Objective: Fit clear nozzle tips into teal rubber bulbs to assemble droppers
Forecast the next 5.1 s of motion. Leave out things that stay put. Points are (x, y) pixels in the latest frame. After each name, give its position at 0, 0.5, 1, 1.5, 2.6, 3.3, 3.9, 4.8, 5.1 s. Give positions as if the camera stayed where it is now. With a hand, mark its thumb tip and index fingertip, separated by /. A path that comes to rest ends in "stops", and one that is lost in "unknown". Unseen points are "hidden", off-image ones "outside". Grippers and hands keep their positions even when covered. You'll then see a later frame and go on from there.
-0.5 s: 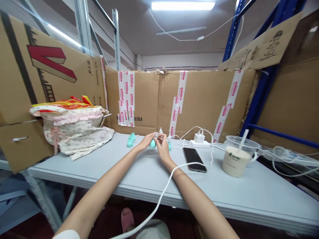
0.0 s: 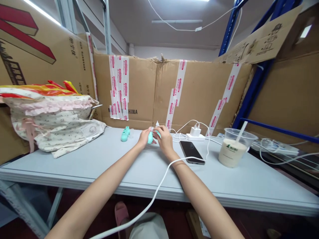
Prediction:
left hand: (152, 126)/(155, 132) (156, 129)/(157, 137) (156, 131)/(156, 138) (156, 132)/(157, 139) stops

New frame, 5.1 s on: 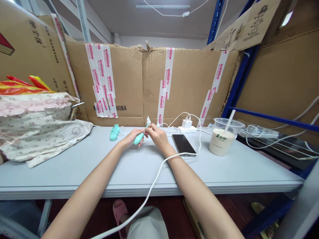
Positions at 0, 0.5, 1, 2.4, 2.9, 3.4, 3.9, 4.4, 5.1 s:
teal rubber bulb: (139, 139) (138, 141) (137, 139) (102, 120) (111, 123) (113, 124) (89, 119) (105, 128) (109, 139)
clear nozzle tip: hidden hidden (143, 131) (108, 114) (120, 120) (119, 121) (121, 129) hidden hidden
left hand: (146, 129)/(147, 137) (146, 132)/(146, 140) (144, 128)/(144, 136) (109, 118)/(108, 114) (117, 124)/(117, 121) (119, 125)/(119, 123) (94, 114)/(96, 116) (111, 127)/(110, 125) (113, 138)/(113, 134)
right hand: (147, 131)/(147, 131) (145, 134)/(146, 134) (153, 122)/(152, 124) (129, 134)/(129, 133) (119, 117)/(118, 118) (116, 119)/(117, 121) (121, 128)/(124, 125) (119, 136)/(121, 134) (139, 115)/(140, 115)

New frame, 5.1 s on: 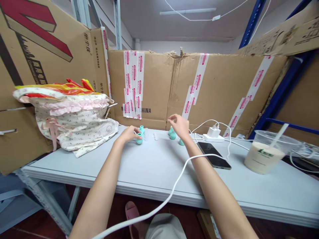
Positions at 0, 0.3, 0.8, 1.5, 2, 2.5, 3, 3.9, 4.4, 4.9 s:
teal rubber bulb: (181, 142) (181, 142) (177, 138) (164, 132) (160, 130) (162, 131) (157, 130) stops
clear nozzle tip: (185, 132) (185, 132) (180, 129) (167, 128) (179, 121) (170, 127) (165, 124) (165, 125) (164, 127) (164, 127)
left hand: (142, 139)/(140, 135) (141, 140)/(140, 136) (152, 133)/(150, 125) (170, 132)/(168, 138) (167, 127)/(164, 130) (166, 129)/(168, 126) (160, 126)/(162, 125) (160, 127)/(162, 126) (157, 130)/(160, 129) (157, 129)/(160, 128)
right hand: (170, 119)/(170, 119) (191, 121)/(191, 121) (178, 130)/(178, 129) (168, 127)/(167, 125) (185, 118)/(174, 120) (173, 122)/(170, 127) (167, 125)/(168, 124) (169, 126)/(168, 124) (167, 127)/(166, 127) (167, 127)/(167, 127)

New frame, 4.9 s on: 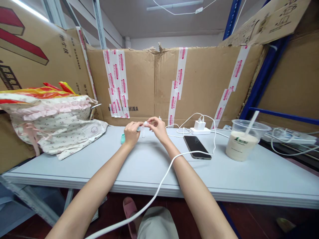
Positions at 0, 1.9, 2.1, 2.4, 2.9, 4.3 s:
teal rubber bulb: (139, 129) hidden hidden (95, 123) (122, 118) (119, 123)
black smartphone: (196, 147) (104, 138) (107, 133) (108, 129) (97, 133) (97, 133)
clear nozzle tip: (146, 124) hidden hidden (103, 118) (129, 115) (125, 122)
right hand: (147, 124)/(148, 123) (94, 147)/(104, 139) (100, 141)/(107, 136) (105, 136)/(108, 132) (132, 112)/(130, 109) (140, 130)/(139, 131)

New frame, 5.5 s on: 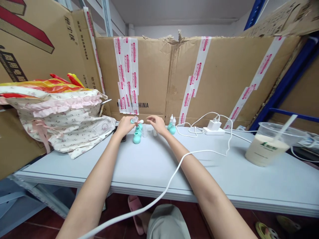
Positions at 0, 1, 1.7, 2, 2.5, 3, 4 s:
teal rubber bulb: (133, 121) (133, 124) (136, 125) (140, 130) (141, 133) (141, 132) (139, 130)
clear nozzle tip: (141, 122) (138, 117) (138, 116) (145, 121) (148, 124) (147, 123) (146, 122)
left hand: (139, 122)/(138, 123) (142, 116)/(139, 117) (138, 113)/(141, 122) (146, 118)/(146, 128) (149, 119)/(149, 130) (148, 119)/(148, 131) (145, 118)/(146, 128)
right hand: (149, 121)/(147, 120) (153, 129)/(153, 128) (154, 126)/(154, 122) (149, 123)/(148, 121) (150, 124)/(149, 125) (152, 121)/(151, 121) (148, 119)/(148, 122)

